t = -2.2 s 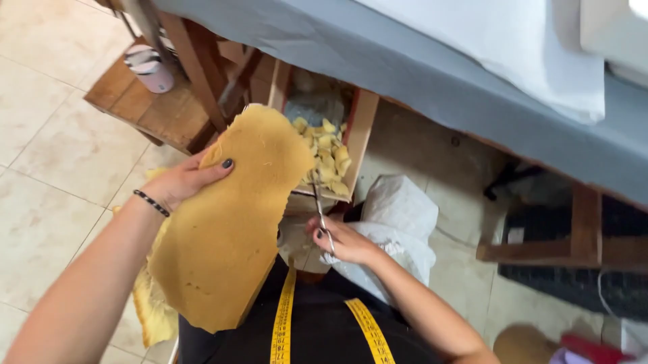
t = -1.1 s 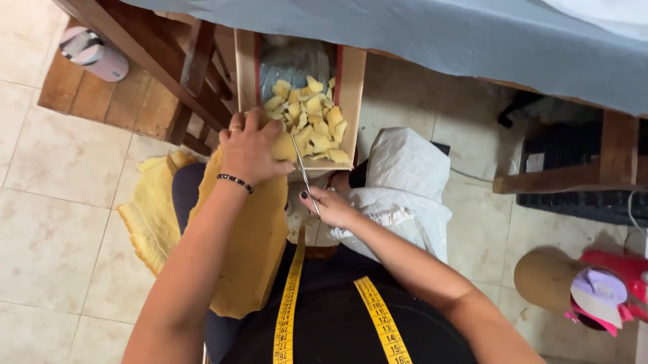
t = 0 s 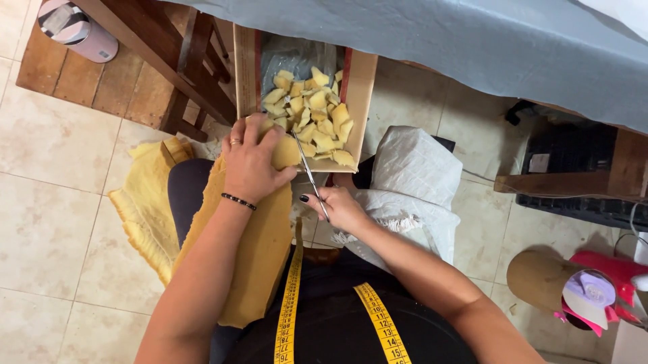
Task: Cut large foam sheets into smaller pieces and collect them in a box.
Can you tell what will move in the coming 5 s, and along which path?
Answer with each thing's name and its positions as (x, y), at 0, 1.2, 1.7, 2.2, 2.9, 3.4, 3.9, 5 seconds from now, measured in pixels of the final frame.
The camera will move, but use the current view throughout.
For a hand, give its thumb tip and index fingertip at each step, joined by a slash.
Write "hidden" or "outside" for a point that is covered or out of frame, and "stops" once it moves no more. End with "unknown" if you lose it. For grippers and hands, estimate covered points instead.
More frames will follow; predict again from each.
yellow foam sheet: (253, 235) (256, 239) (256, 239) (259, 241) (230, 220) (176, 179) (191, 217) (375, 152)
metal scissors: (310, 178) (306, 180) (307, 179) (311, 179) (332, 173) (356, 156) (326, 156) (424, 186)
left hand: (292, 169)/(279, 132) (293, 166)/(284, 136) (293, 170)/(285, 135) (301, 177)/(295, 145) (258, 153)/(246, 108) (66, 142)/(7, 145) (291, 265)/(276, 196) (275, 249)/(247, 173)
right hand: (303, 197)/(320, 214) (298, 198)/(308, 219) (298, 196)/(310, 218) (307, 193)/(315, 207) (328, 182)/(315, 193) (306, 195)/(320, 164) (297, 175)/(304, 176) (348, 192)/(354, 163)

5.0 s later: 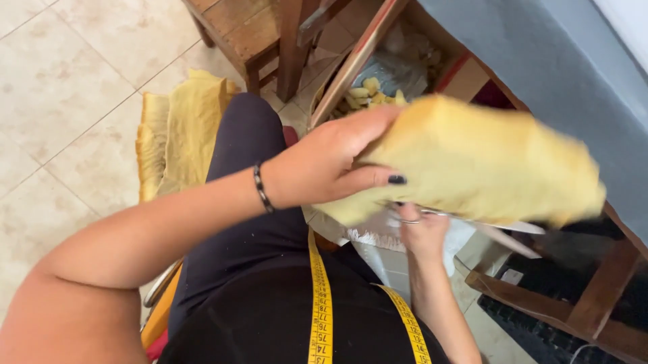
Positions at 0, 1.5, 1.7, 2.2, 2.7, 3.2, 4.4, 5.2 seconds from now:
yellow foam sheet: (471, 162) (465, 179) (460, 180) (451, 190) (448, 199) (435, 198) (383, 145) (315, 85)
metal scissors: (466, 219) (482, 238) (481, 243) (472, 250) (473, 251) (461, 252) (447, 177) (380, 187)
left hand: (397, 176)/(413, 112) (245, 248)/(220, 199) (238, 251)/(204, 208) (296, 129)/(283, 111) (208, 40)/(179, 19) (274, 124)/(263, 98) (359, 200)/(360, 182) (333, 138)/(327, 129)
right hand: (401, 194)/(414, 176) (426, 229)/(445, 217) (418, 223)/(440, 210) (412, 228)/(422, 231) (417, 220)/(422, 220) (406, 231)/(421, 221) (398, 171)/(405, 161) (367, 199)/(377, 204)

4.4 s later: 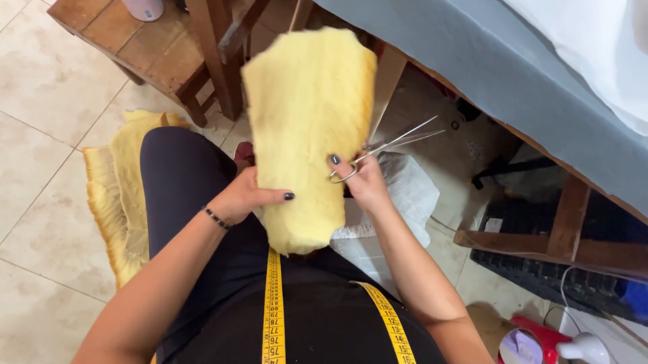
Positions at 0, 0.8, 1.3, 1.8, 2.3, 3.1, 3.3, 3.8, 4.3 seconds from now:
yellow foam sheet: (306, 136) (223, 96) (226, 91) (212, 92) (217, 91) (172, 123) (194, 165) (219, 168) (192, 190)
metal scissors: (377, 151) (321, 177) (320, 168) (323, 177) (318, 175) (331, 161) (333, 157) (358, 141) (340, 188)
left hand: (296, 196)/(295, 178) (258, 143)/(251, 135) (254, 135)/(248, 130) (249, 142)/(241, 132) (256, 142)/(250, 132) (234, 164)/(232, 150) (256, 195)/(268, 190) (316, 207)/(336, 128) (294, 176)/(299, 123)
right hand: (329, 158)/(335, 146) (310, 192)/(325, 194) (314, 190)/(317, 200) (316, 196)/(320, 197) (308, 185)/(313, 201) (311, 166)/(306, 170) (300, 162)/(304, 157) (326, 156)/(330, 146) (329, 203)/(332, 208)

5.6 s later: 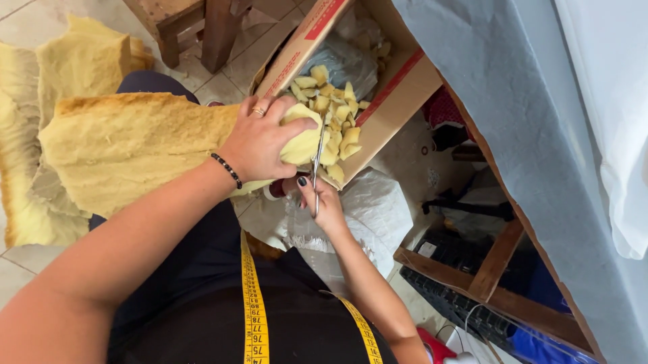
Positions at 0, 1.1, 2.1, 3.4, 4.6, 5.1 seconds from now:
yellow foam sheet: (177, 144) (167, 140) (158, 157) (153, 158) (165, 158) (164, 157)
metal scissors: (316, 167) (356, 185) (321, 172) (325, 175) (328, 181) (343, 178)
left hand: (291, 167)/(316, 122) (301, 141)/(301, 94) (306, 156)/(302, 140) (308, 133)/(292, 136) (297, 151)/(299, 137) (286, 162)/(285, 140)
right hand: (301, 178)/(302, 203) (333, 206)/(337, 188) (308, 191)/(321, 195) (313, 198)/(312, 205) (317, 200)/(324, 205) (334, 199)/(349, 183)

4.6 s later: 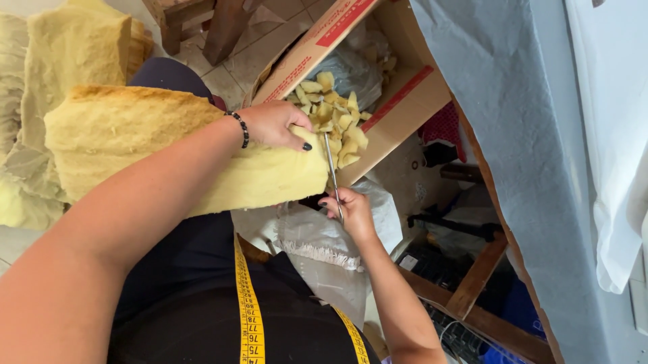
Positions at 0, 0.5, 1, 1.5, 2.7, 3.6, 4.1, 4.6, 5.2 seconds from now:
metal scissors: (333, 180) (349, 178) (330, 177) (330, 180) (330, 181) (329, 191) (331, 189) (332, 180) (345, 157)
left hand: (309, 147)/(311, 134) (298, 157)/(297, 136) (302, 161)/(302, 136) (299, 161)/(299, 141) (309, 159)/(304, 143) (311, 168)/(308, 147) (311, 177)/(312, 157) (308, 157)/(306, 134) (298, 206)/(339, 151)
right hand: (320, 198)/(327, 203) (339, 198)/(354, 183) (320, 195)/(341, 197) (322, 199)/(330, 204) (321, 201)/(326, 208) (311, 201)/(325, 207) (309, 203)/(321, 196) (322, 199)/(329, 206) (318, 160)/(318, 172)

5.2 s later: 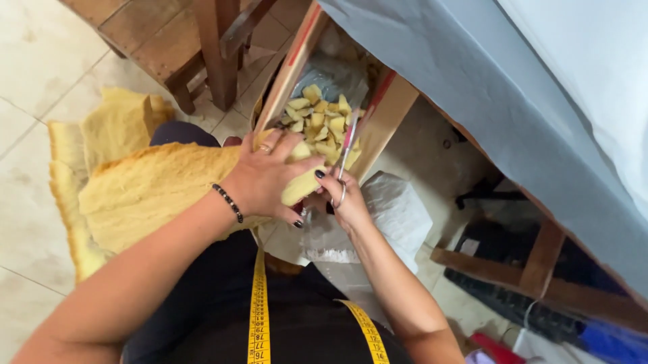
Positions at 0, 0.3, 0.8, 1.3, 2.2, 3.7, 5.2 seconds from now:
yellow foam sheet: (187, 190) (183, 192) (177, 190) (180, 192) (186, 189) (191, 178) (234, 219)
metal scissors: (343, 162) (327, 175) (306, 193) (310, 197) (334, 197) (315, 177) (314, 207)
left hand: (297, 222)/(324, 159) (291, 201)/(306, 148) (288, 193)/(294, 149) (286, 194)/(296, 152) (286, 197)/(299, 145) (286, 193)/(300, 148) (263, 193)/(281, 162)
right hand: (317, 172)/(322, 183) (313, 191)/(321, 184) (291, 205)/(302, 215) (299, 212)/(305, 229) (329, 214)/(327, 226) (310, 200)/(318, 208) (295, 212)/(304, 216)

